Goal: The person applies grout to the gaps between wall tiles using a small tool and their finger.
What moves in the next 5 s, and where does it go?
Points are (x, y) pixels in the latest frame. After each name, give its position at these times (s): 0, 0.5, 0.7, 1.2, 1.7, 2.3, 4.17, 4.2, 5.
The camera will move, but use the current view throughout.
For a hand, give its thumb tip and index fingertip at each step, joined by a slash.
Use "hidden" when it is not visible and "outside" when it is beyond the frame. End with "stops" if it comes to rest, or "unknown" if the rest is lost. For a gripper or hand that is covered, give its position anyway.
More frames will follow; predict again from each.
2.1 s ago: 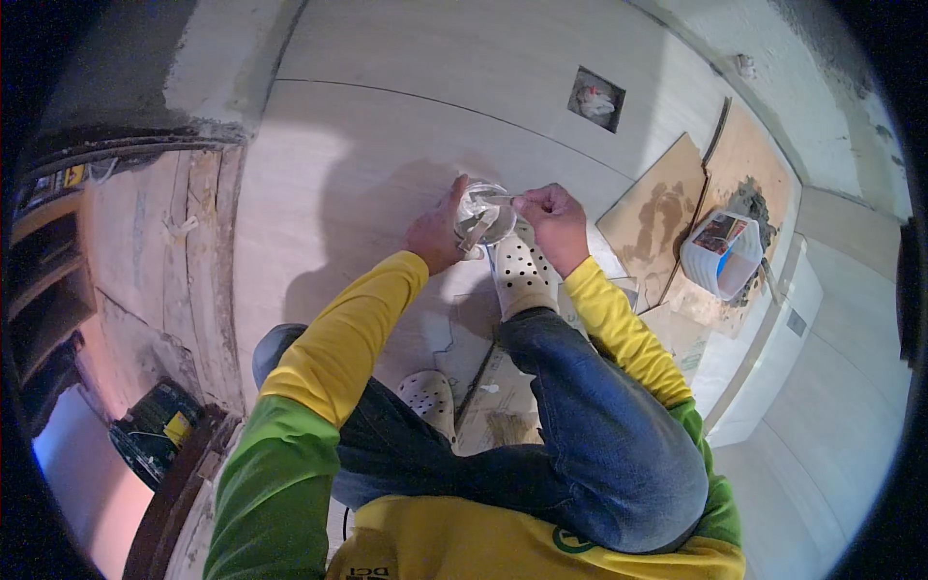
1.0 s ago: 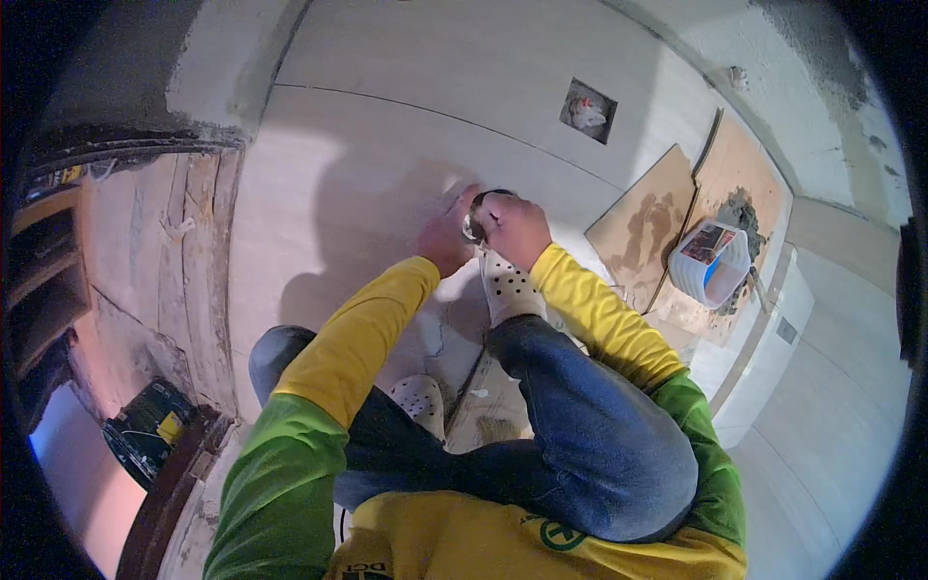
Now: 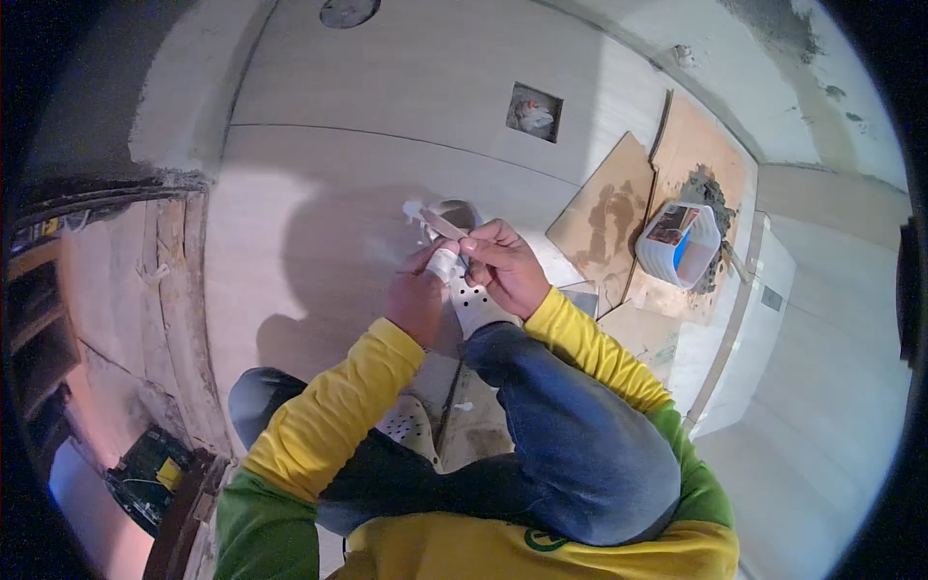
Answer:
flat wooden applicator stick with grout on its tip: (438, 222) (405, 218) (425, 215) (419, 220) (409, 215) (374, 215) (393, 217) (393, 217) (378, 215)
left hand: (462, 263)/(455, 243) (414, 231)/(415, 230) (426, 237)/(422, 229) (419, 246)/(414, 237) (404, 246)/(406, 234) (377, 235)/(373, 232) (394, 236)/(391, 229) (393, 236)/(390, 230) (380, 236)/(378, 230)
right hand: (473, 237)/(476, 236) (463, 250)/(461, 231) (480, 241)/(475, 179) (459, 246)/(447, 176) (474, 221)/(476, 163) (516, 154)/(517, 108) (436, 233)/(398, 179) (433, 233)/(396, 180) (506, 162)/(509, 115)

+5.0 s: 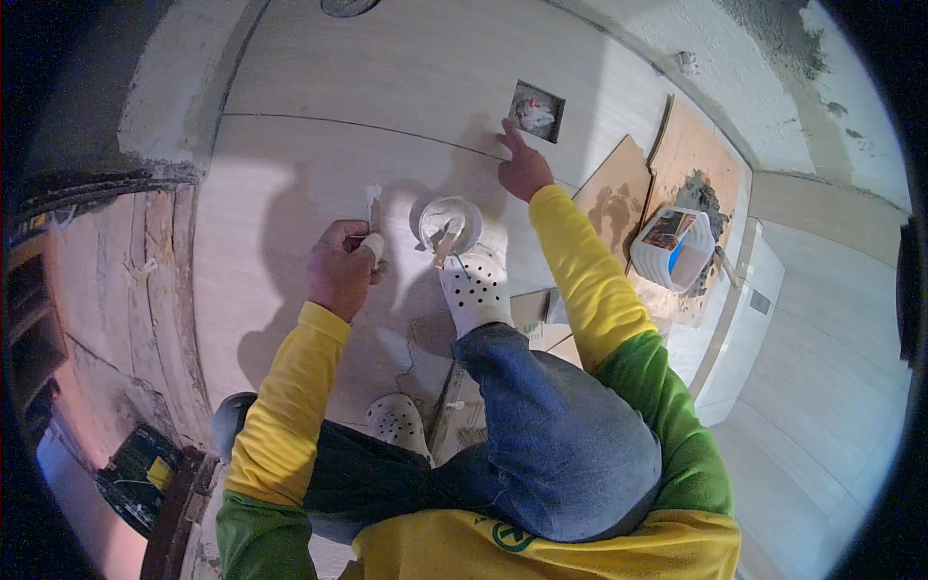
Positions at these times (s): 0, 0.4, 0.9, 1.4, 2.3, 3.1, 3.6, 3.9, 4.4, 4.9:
right hand: (504, 160)/(508, 113) (497, 174)/(497, 127) (508, 158)/(499, 116) (503, 176)/(495, 133) (517, 161)/(519, 118) (435, 231)/(408, 172) (508, 156)/(510, 112) (502, 166)/(499, 122) (499, 156)/(497, 120) (540, 158)/(547, 120)

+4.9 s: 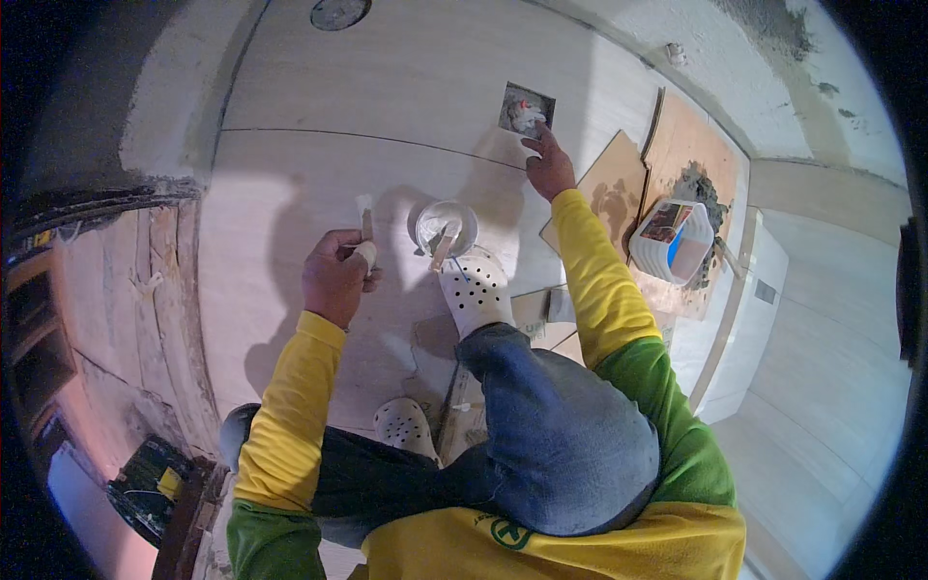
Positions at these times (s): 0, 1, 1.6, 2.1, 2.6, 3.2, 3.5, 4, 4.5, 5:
flat wooden applicator stick with grout on its tip: (367, 222) (375, 219) (366, 222) (362, 222) (357, 224) (360, 222) (352, 222) (337, 223) (356, 210) (353, 205)
left hand: (369, 242)/(366, 235) (379, 241)/(373, 234) (368, 241)/(365, 234) (365, 240)/(362, 235) (360, 242)/(356, 237) (362, 242)/(359, 237) (355, 241)/(351, 236) (338, 244)/(338, 235) (359, 226)/(356, 225) (357, 222)/(353, 220)
right hand: (535, 158)/(540, 119) (504, 166)/(502, 122) (517, 160)/(516, 126) (509, 153)/(512, 114) (504, 158)/(507, 116) (495, 168)/(499, 130) (468, 187)/(477, 147) (558, 107)/(571, 73) (569, 112)/(572, 76) (569, 114)/(562, 79)

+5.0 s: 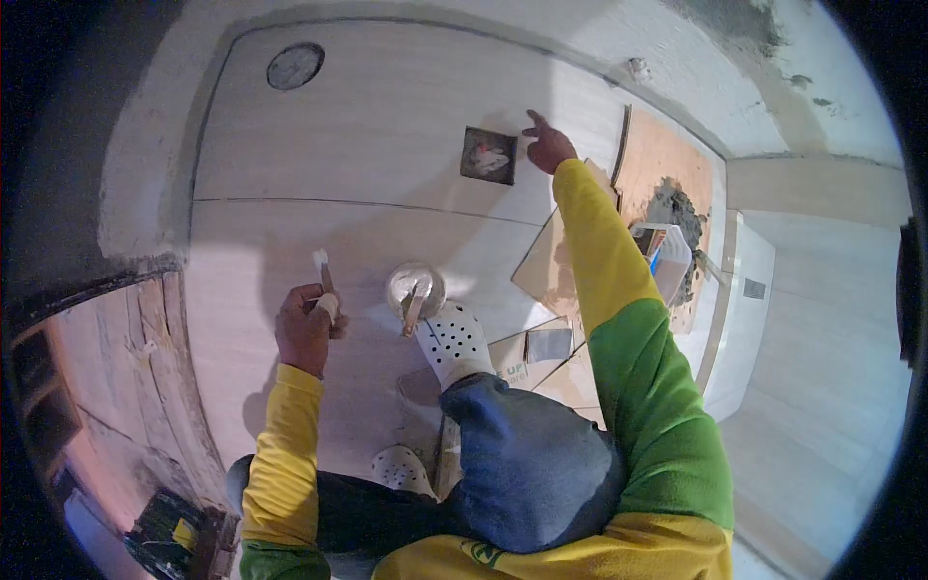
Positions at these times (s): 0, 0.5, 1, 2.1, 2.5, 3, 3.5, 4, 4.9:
small cup of white grout: (416, 290) (416, 290) (416, 290) (551, 246) (545, 275) (545, 275) (545, 275) hidden hidden
flat wooden applicator stick with grout on its tip: (325, 275) (338, 268) (321, 277) hidden (328, 272) (292, 241) (241, 219) (119, 255) hidden
left hand: (330, 292)/(327, 289) (337, 289)/(334, 285) (327, 292)/(324, 288) (373, 341)/(376, 314) (337, 296)/(333, 269) (296, 291)/(297, 252) (259, 268)/(263, 235) (153, 281)/(153, 266) (139, 492)/(139, 484)
right hand: (535, 149)/(525, 112) (542, 145)/(538, 112) (493, 225)/(493, 210) (600, 247)/(596, 243) (604, 201)/(612, 165) (324, 288)/(199, 187) (197, 342)/(55, 295) (144, 259)/(121, 215) (284, 406)/(246, 401)

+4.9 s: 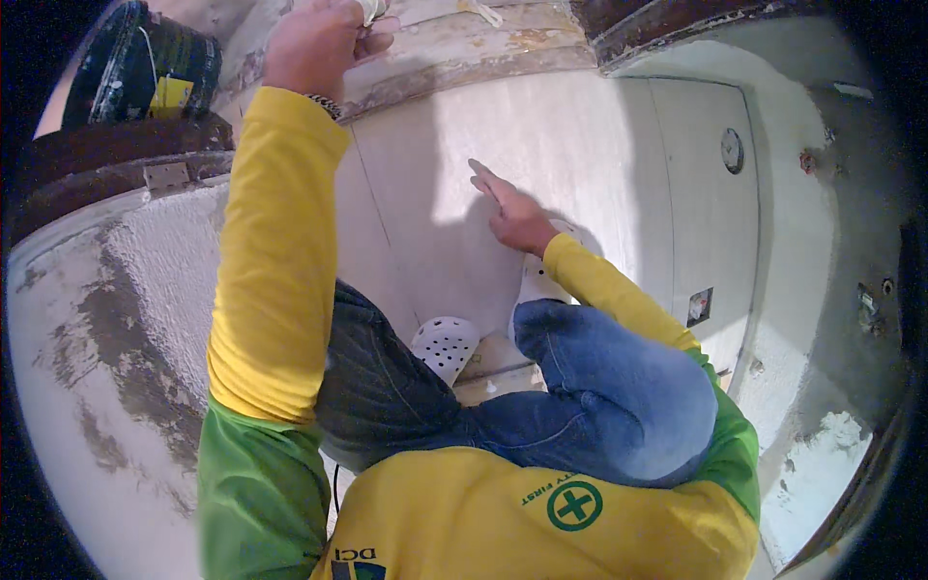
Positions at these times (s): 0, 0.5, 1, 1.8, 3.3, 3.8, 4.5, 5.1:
flat wooden applicator stick with grout on its tip: hidden hidden hidden outside (424, 34) (383, 40) (384, 42) (398, 42)
left hand: outside outside outside (390, 33)/(392, 20) (404, 53)/(410, 45) (370, 62)/(372, 59) (369, 63)/(371, 58) (385, 60)/(385, 58)
right hand: (497, 213)/(480, 161) (493, 224)/(463, 174) (489, 234)/(457, 182) (492, 194)/(476, 140) (584, 115)/(585, 82) (569, 94)/(563, 67) (539, 130)/(526, 97) (580, 87)/(579, 65)

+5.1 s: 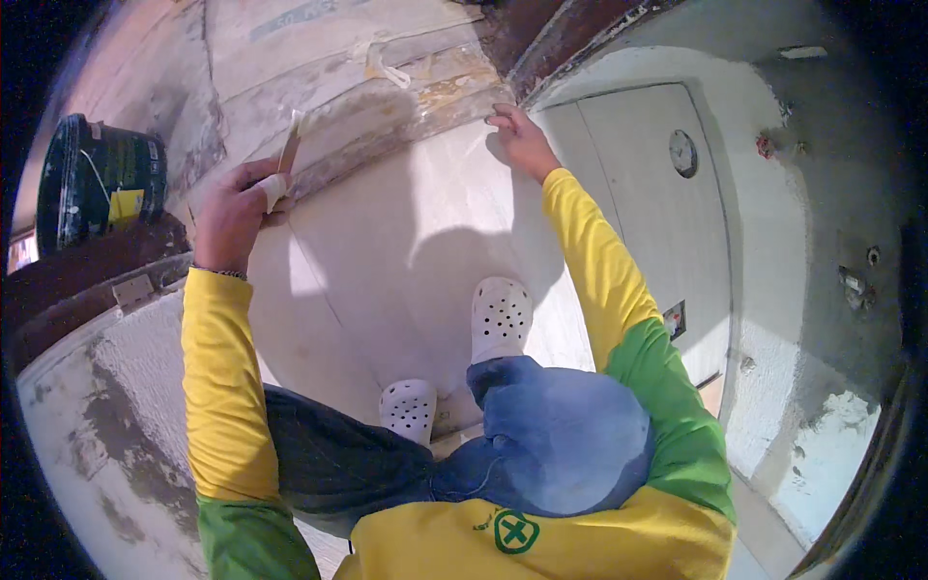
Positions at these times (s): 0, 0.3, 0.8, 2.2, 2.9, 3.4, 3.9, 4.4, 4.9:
flat wooden applicator stick with grout on its tip: (290, 148) (289, 146) (298, 146) (295, 144) (297, 146) (358, 167) (365, 180) (316, 156) (317, 156)
left hand: (280, 173)/(284, 165) (279, 172)/(283, 164) (287, 170)/(290, 163) (281, 170)/(289, 163) (284, 171)/(290, 162) (340, 194)/(345, 182) (348, 205)/(352, 197) (300, 185)/(309, 173) (289, 193)/(307, 171)
right hand: (503, 130)/(499, 106) (489, 143)/(486, 115) (487, 150)/(482, 119) (472, 177)/(459, 145) (439, 230)/(418, 207) (437, 193)/(419, 136) (418, 213)/(391, 165) (470, 170)/(466, 137) (463, 200)/(447, 162)

